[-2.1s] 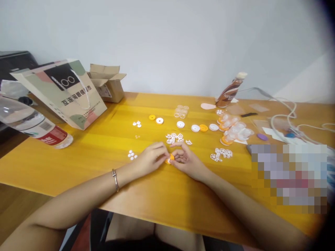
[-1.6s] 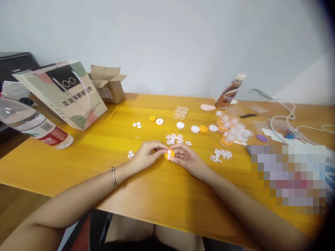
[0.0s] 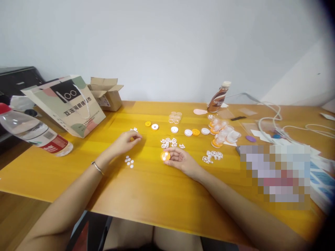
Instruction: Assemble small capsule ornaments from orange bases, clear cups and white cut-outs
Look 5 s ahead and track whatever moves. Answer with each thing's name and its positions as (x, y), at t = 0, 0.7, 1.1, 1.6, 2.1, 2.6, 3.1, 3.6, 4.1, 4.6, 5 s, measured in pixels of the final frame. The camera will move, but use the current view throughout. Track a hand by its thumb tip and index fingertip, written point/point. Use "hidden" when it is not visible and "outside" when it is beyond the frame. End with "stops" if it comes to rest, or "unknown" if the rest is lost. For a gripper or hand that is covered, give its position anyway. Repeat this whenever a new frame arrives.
white round lid: (174, 130) (174, 130) (174, 130) (175, 130) (155, 147) (162, 156) (163, 158) (162, 159) (162, 160) (160, 168) (161, 174)
left hand: (141, 139)/(142, 140) (139, 147)/(141, 147) (152, 138)/(156, 130) (176, 131)/(176, 131) (154, 148)/(158, 142) (161, 159)/(168, 152) (161, 161)/(168, 153) (161, 163)/(166, 155) (163, 166)/(166, 157) (162, 174)/(165, 169) (164, 184)/(169, 173)
right hand: (165, 163)/(164, 152) (165, 164)/(165, 153) (165, 164)/(165, 153) (166, 166)/(165, 154) (166, 164)/(164, 153) (165, 163)/(162, 153) (163, 163)/(164, 156) (164, 164)/(165, 156) (164, 164)/(166, 155) (192, 153)/(196, 151) (206, 158)/(205, 157)

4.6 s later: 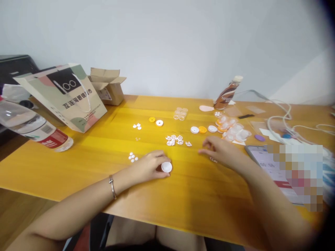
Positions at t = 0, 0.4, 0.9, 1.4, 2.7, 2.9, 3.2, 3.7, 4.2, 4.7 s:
white round lid: (166, 167) (168, 173) stops
white round lattice cut-out: hidden (213, 156) (194, 151) (184, 147) (175, 152) (173, 152) stops
left hand: (169, 173)/(171, 167) (171, 184)/(176, 172) (167, 152)/(173, 144) (165, 150)/(166, 150) (171, 152)/(171, 150) (173, 155)/(175, 150) (171, 153)/(175, 148) (169, 153)/(175, 146) (171, 153)/(174, 147) (171, 152)/(171, 151)
right hand: (200, 151)/(204, 150) (213, 157)/(212, 155) (194, 153)/(194, 154) (179, 149)/(181, 149) (175, 151)/(177, 151) (175, 153)/(175, 151) (175, 153)/(174, 151) (175, 153)/(173, 152) (173, 156)/(172, 153) (173, 157)/(173, 156)

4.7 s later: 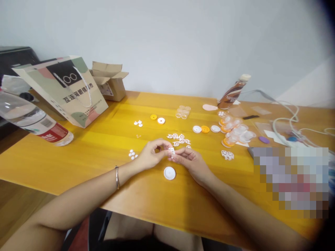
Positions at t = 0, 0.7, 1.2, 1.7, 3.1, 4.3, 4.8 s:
white round lattice cut-out: (173, 151) (180, 146) (177, 147) (174, 150) (173, 151) (173, 151) (168, 149)
left hand: (172, 151)/(172, 150) (171, 157)/(178, 150) (170, 158)/(172, 158) (171, 153)/(176, 147) (171, 151)/(177, 147) (173, 150)/(173, 148) (169, 148)/(168, 146)
right hand: (175, 156)/(174, 155) (181, 149)/(182, 146) (180, 149)/(180, 149) (177, 152)/(176, 148) (175, 153)/(174, 151) (174, 154)/(174, 154) (171, 169)/(172, 155)

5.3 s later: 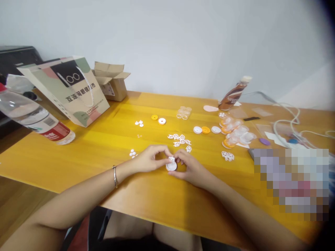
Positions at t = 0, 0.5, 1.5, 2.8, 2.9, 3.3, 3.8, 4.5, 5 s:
white round lid: (171, 166) (172, 165) (175, 158) (176, 156) (176, 156) (177, 155) (175, 160) (176, 158) (177, 158)
white round lattice cut-out: (172, 160) (172, 161) (174, 153) hidden hidden hidden hidden hidden hidden
white cut-out frame: (171, 161) (172, 163) (174, 155) hidden hidden hidden hidden hidden hidden
left hand: (172, 161)/(172, 159) (173, 165)/(172, 165) (173, 136)/(175, 126) (177, 147)/(177, 141) (176, 147)/(176, 142) (176, 148)/(174, 144) (176, 153)/(175, 144) (171, 144)/(176, 134) (173, 151)/(176, 144)
right hand: (171, 171)/(173, 164) (170, 171)/(172, 164) (175, 165)/(172, 154) (178, 158)/(174, 156) (178, 158)/(173, 155) (175, 156)/(172, 153) (177, 161)/(173, 162) (176, 159)/(171, 154) (176, 159)/(172, 154)

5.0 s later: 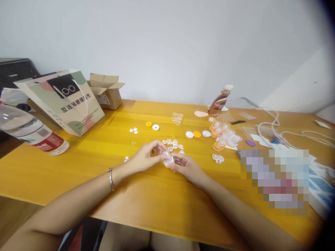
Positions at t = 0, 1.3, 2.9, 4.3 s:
clear plastic cup: (166, 158) (169, 158) (237, 142) hidden
left hand: (166, 156)/(168, 149) (165, 159)/(171, 142) (160, 148)/(164, 147) (142, 130)/(141, 131)
right hand: (168, 164)/(164, 159) (170, 165)/(167, 160) (234, 143)/(243, 142) (211, 134)/(212, 129)

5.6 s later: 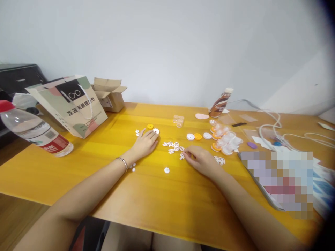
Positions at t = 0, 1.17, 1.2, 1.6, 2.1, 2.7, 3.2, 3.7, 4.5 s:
white disc with center hole: (156, 131) (156, 137) (156, 137) (150, 132) stops
orange round base: hidden hidden hidden (156, 136) (157, 139) (167, 170) stops
left hand: (157, 142)/(160, 135) (157, 139)/(157, 137) (157, 139)/(157, 138) (150, 135)/(152, 134) (155, 140)/(156, 141) (165, 169)/(164, 172) (141, 140)/(142, 142) (133, 144)/(135, 144) (137, 142)/(136, 143)
right hand: (185, 154)/(184, 156) (185, 154)/(184, 156) (185, 154)/(184, 156) (185, 154)/(185, 157) (186, 154)/(185, 156) (186, 153)/(186, 156) (184, 155)/(182, 158) (165, 175)/(164, 165) (168, 175)/(166, 166)

